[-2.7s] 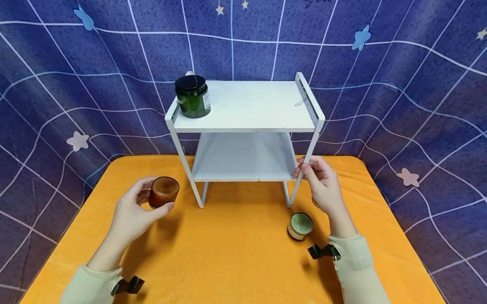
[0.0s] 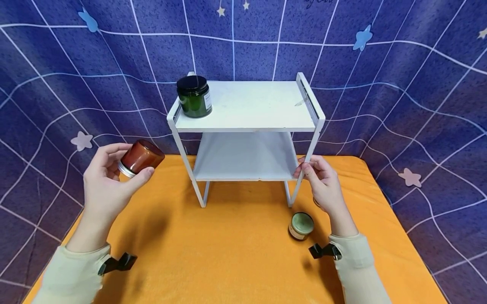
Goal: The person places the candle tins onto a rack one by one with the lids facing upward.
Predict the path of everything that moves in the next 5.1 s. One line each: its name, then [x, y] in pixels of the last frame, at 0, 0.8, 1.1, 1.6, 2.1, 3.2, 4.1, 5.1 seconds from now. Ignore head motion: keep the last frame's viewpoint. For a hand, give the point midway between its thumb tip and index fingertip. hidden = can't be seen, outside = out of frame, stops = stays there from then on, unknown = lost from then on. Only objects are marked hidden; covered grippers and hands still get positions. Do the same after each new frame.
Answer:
large amber candle jar with silver lid: [142, 159] [134, 150] [132, 148] [132, 143] [135, 131] [132, 104] [144, 87] [174, 64]
left hand: [136, 158] [129, 150] [127, 147] [128, 142] [129, 128] [121, 99] [129, 79] [162, 55]

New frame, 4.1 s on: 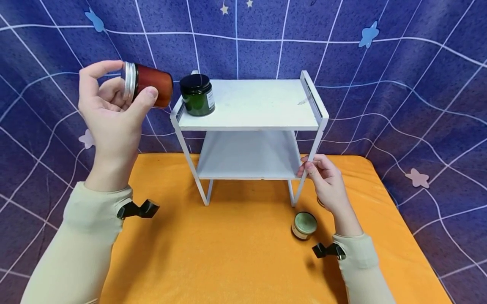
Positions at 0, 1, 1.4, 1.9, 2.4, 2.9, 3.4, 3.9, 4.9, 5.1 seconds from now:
large amber candle jar with silver lid: [148, 86] [176, 63] [187, 59] [213, 60] [223, 65] [229, 76] [230, 81] [231, 86] [231, 91] [230, 91]
left hand: [132, 78] [165, 54] [179, 48] [210, 48] [223, 58] [230, 70] [232, 77] [234, 81] [234, 87] [233, 86]

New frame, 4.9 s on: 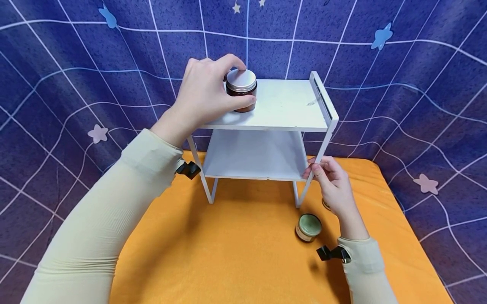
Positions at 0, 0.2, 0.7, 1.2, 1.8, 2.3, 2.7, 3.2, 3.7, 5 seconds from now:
left hand: [244, 86] [243, 86] [241, 86] [241, 85] [242, 85] [238, 80] [236, 76] [207, 64] [170, 85] [195, 158]

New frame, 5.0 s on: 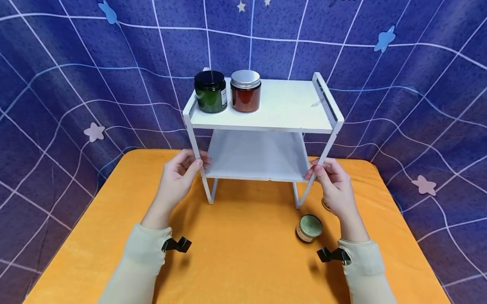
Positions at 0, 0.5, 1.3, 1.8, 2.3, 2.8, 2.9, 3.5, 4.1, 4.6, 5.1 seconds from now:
small amber candle jar with silver lid: [325, 204] [325, 204] [325, 204] [325, 204] [325, 204] [325, 204] [325, 204] [325, 204] [331, 195] stops
right hand: [310, 166] [309, 166] [311, 167] [310, 170] [319, 184] [329, 186] [329, 186] [328, 190] [328, 196] stops

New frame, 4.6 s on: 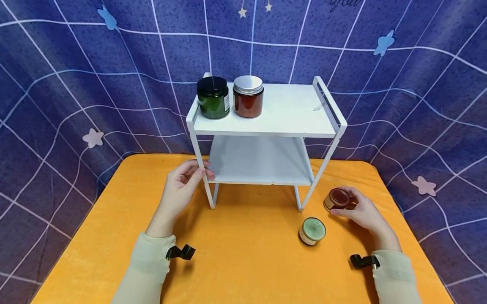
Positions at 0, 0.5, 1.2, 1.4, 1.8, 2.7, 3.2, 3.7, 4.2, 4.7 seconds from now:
small amber candle jar with silver lid: [336, 199] [337, 200] [337, 200] [337, 200] [338, 200] [342, 196] [343, 196] [342, 193] [344, 191] [344, 189]
right hand: [329, 199] [329, 200] [328, 201] [328, 201] [328, 201] [332, 196] [331, 196] [333, 195] [335, 192] [334, 190]

